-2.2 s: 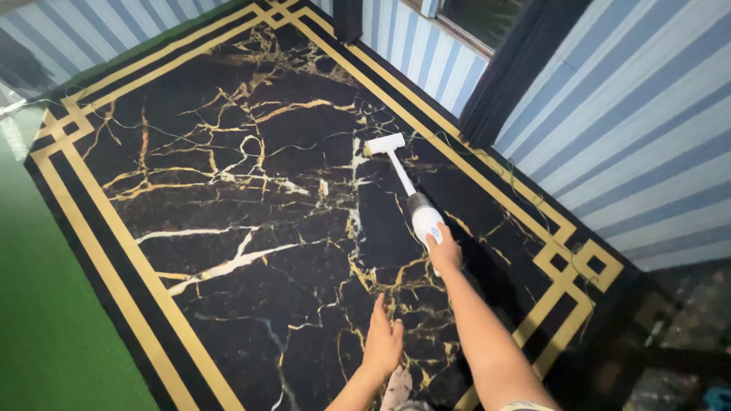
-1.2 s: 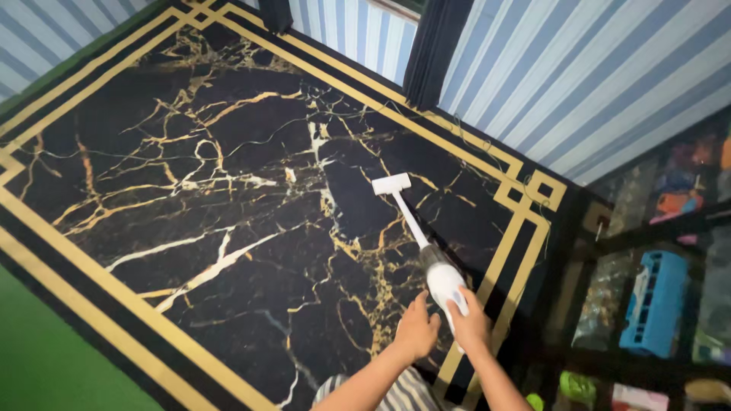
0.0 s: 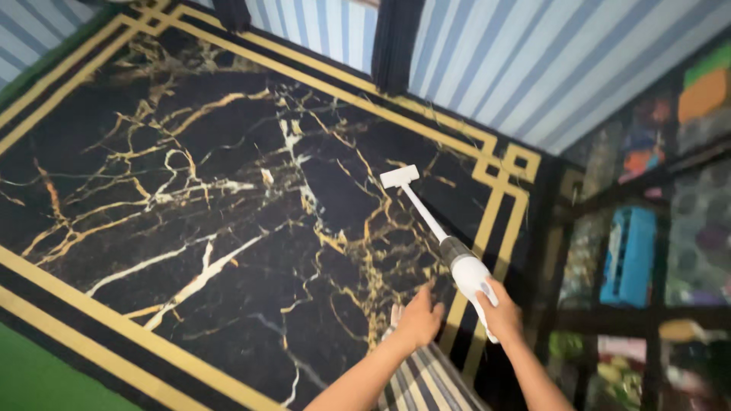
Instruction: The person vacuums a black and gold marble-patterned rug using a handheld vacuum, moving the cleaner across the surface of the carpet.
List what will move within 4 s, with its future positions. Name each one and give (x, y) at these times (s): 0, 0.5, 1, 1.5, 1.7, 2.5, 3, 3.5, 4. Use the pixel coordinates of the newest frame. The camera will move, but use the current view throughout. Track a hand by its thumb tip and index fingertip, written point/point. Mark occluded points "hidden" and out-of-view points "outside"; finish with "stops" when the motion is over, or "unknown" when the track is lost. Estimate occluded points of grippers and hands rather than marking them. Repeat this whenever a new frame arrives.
white handheld stick vacuum: (452, 250) (453, 269) (461, 156) (465, 198) (467, 260) (479, 208) (498, 186) (512, 345) (531, 287)
left hand: (440, 306)/(430, 281) (447, 327)/(440, 302) (442, 271)/(431, 254) (436, 287)/(426, 264) (435, 320)/(429, 292) (458, 294)/(457, 276) (454, 271)/(450, 256) (461, 344)/(462, 326) (483, 328)/(482, 311)
right hand: (478, 293)/(488, 279) (467, 321)/(481, 307) (467, 181)/(478, 173) (475, 231)/(487, 222) (481, 302)/(494, 292) (478, 241)/(489, 238) (502, 212)/(512, 208) (517, 399)/(529, 395) (525, 330)/(538, 327)

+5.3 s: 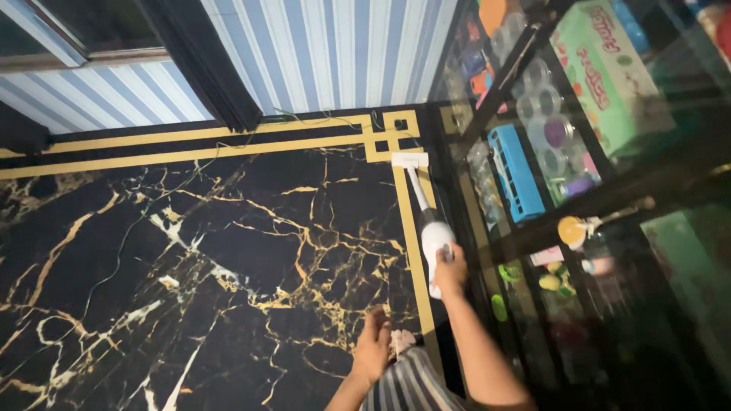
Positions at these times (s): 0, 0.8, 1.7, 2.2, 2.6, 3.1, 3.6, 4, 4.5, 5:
white handheld stick vacuum: (431, 219) (445, 244) (450, 262) outside (513, 395) (468, 269) (500, 409) outside (473, 355) (459, 313)
left hand: (387, 323)/(381, 306) (401, 278)/(395, 265) (370, 396)/(366, 380) outside outside outside outside outside outside outside
right hand: (438, 252)/(447, 246) (465, 294)/(474, 277) (461, 302)/(472, 290) outside outside (482, 300)/(491, 288) outside outside outside/(506, 389) (470, 370)/(483, 341)

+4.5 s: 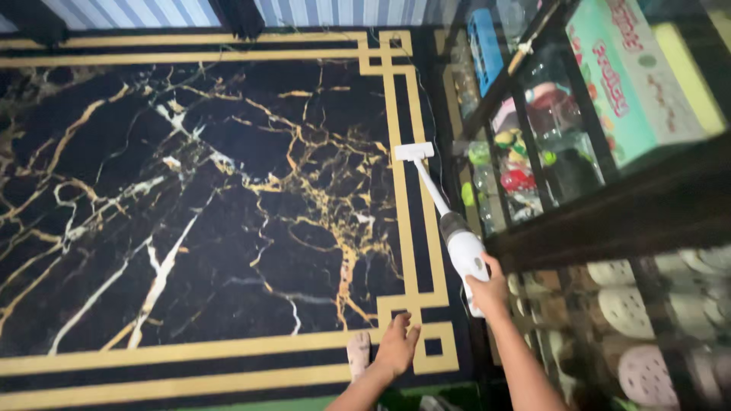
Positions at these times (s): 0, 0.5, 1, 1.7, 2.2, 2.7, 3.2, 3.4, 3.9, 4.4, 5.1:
white handheld stick vacuum: (452, 226) (444, 194) (447, 326) (402, 189) (379, 171) (387, 312) (359, 230) (336, 164) (322, 158) (352, 280) (307, 165)
left hand: (416, 328)/(409, 317) (399, 288)/(390, 278) (466, 363)/(447, 341) (367, 279)/(350, 263) (364, 272)/(344, 252) (417, 354)/(393, 326) (349, 302)/(331, 283) (308, 260)/(290, 247) (302, 236)/(287, 231) (372, 296)/(353, 281) (269, 223)/(258, 222)
right hand: (467, 278)/(479, 256) (449, 243)/(463, 220) (472, 409)/(481, 371) (416, 238)/(425, 211) (385, 221)/(397, 196) (412, 388)/(423, 354) (378, 285)/(387, 258) (353, 208)/(361, 185) (333, 202)/(342, 177) (384, 351)/(390, 313) (331, 212)/(336, 187)

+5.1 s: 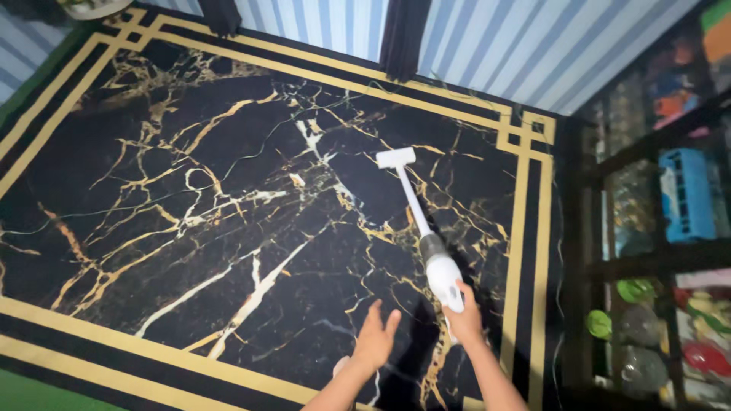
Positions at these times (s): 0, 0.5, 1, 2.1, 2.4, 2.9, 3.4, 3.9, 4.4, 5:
white handheld stick vacuum: (433, 248) (408, 209) (440, 355) (367, 156) (370, 196) (366, 186) (380, 93) (372, 132) (362, 146) (351, 75)
left hand: (397, 314)/(377, 300) (386, 292)/(368, 281) (459, 386)/(437, 362) (313, 247)/(299, 237) (318, 251)/(307, 241) (329, 231)/(320, 225) (331, 201)/(320, 199) (322, 217)/(313, 214) (323, 221)/(314, 220) (323, 204)/(314, 205)
right hand: (445, 307)/(458, 282) (413, 260)/(427, 234) outside/(475, 404) (365, 194)/(379, 177) (372, 241)/(389, 221) (360, 238)/(372, 219) (380, 126)/(387, 111) (377, 174)/(385, 155) (371, 191)/(378, 171) (359, 108)/(366, 91)

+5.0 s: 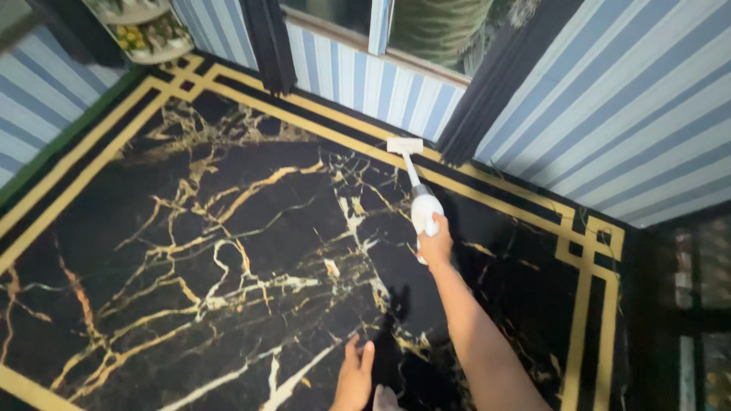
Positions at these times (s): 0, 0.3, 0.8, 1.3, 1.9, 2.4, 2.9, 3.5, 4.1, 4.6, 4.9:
white handheld stick vacuum: (420, 194) (414, 231) (407, 317) (391, 208) (376, 205) (361, 317) (334, 228) (339, 195) (285, 262) (291, 269) (246, 406)
left hand: (370, 346)/(356, 335) (373, 351)/(359, 339) (345, 378)/(331, 365) (344, 334)/(332, 327) (348, 321)/(336, 314) (351, 362)/(338, 343) (305, 332)/(298, 319) (289, 282)/(285, 274) (282, 305)/(289, 289) (245, 354)/(255, 341) outside
right hand: (424, 232)/(434, 214) (414, 279)/(425, 256) (422, 390)/(430, 360) (398, 255)/(405, 233) (378, 251)/(387, 231) (371, 392)/(384, 363) (331, 280)/(341, 257) (341, 244)/(350, 222) (265, 329)/(288, 312) (272, 335)/(292, 311) outside

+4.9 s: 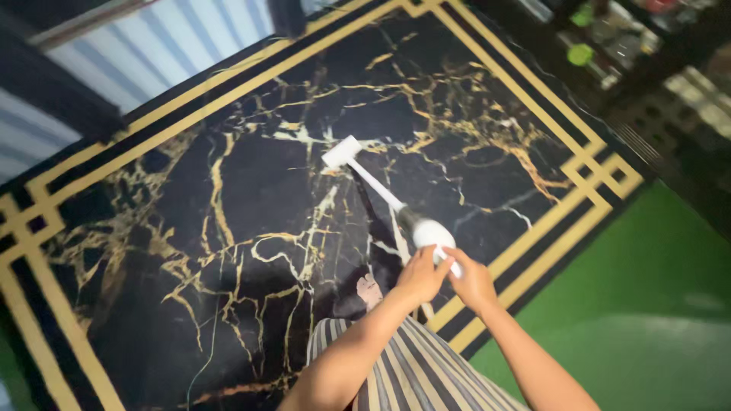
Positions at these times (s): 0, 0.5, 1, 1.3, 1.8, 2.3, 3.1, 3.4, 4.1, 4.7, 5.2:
white handheld stick vacuum: (410, 219) (429, 257) (416, 164) (432, 239) (457, 194) (521, 105) (471, 221) (521, 177) (600, 141) (507, 237) (550, 198)
left hand: (450, 261)/(435, 246) (449, 299)/(432, 275) (375, 247)/(366, 231) (404, 273)/(402, 250) (433, 232)/(432, 215) (463, 155)/(459, 146) (436, 256)/(454, 251) (469, 211)/(482, 204) (525, 165)/(533, 155) (468, 233)/(484, 228) (508, 220)/(519, 218)
right hand: (447, 270)/(445, 247) (433, 324)/(445, 304) (417, 213)/(427, 196) (426, 301)/(441, 281) (433, 246)/(451, 233) (504, 138)/(521, 128) (432, 267)/(458, 259) (491, 214)/(511, 208) (578, 175)/(598, 166) (491, 267)/(513, 265) (533, 215)/(554, 218)

